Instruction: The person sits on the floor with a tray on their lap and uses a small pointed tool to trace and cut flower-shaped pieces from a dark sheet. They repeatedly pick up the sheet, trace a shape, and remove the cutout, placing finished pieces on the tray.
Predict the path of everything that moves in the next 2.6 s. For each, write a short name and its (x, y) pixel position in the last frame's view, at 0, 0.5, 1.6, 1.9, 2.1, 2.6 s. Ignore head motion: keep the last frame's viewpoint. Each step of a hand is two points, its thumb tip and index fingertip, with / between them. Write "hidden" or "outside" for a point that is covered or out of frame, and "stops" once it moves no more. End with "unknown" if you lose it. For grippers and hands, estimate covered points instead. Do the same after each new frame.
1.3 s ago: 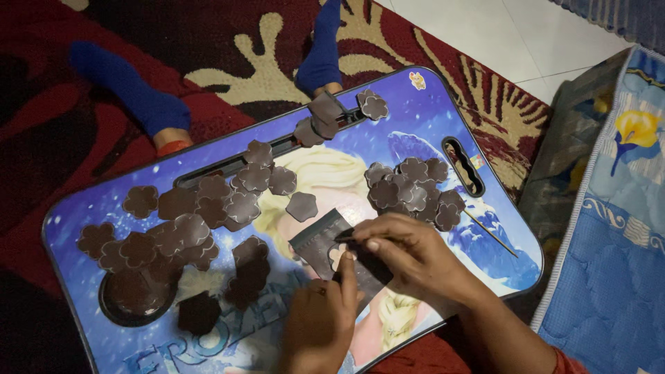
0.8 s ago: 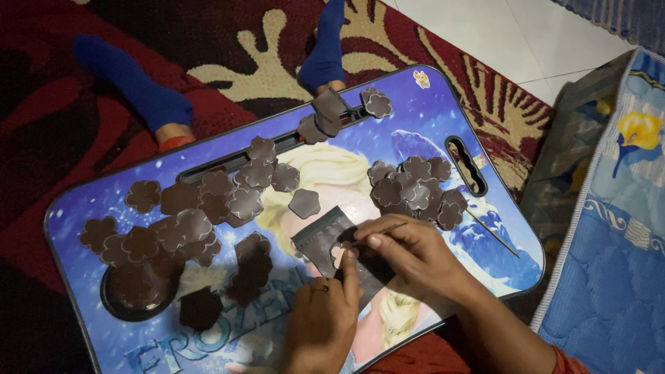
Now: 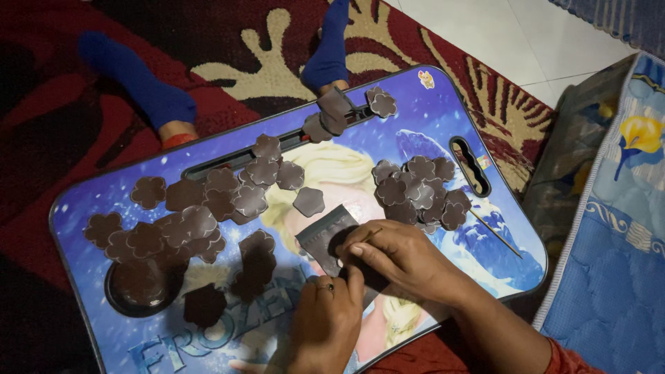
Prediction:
small pointed tracing tool: (362, 242) (360, 251) (370, 226) (372, 223) stops
left hand: (349, 287)/(346, 269) (348, 292)/(348, 286) (346, 292)/(348, 255) (355, 289)/(348, 254) stops
right hand: (353, 249)/(349, 253) (350, 260)/(348, 257) (363, 231)/(354, 239) (362, 230)/(353, 235) (364, 231)/(358, 237) (369, 231)/(363, 235)

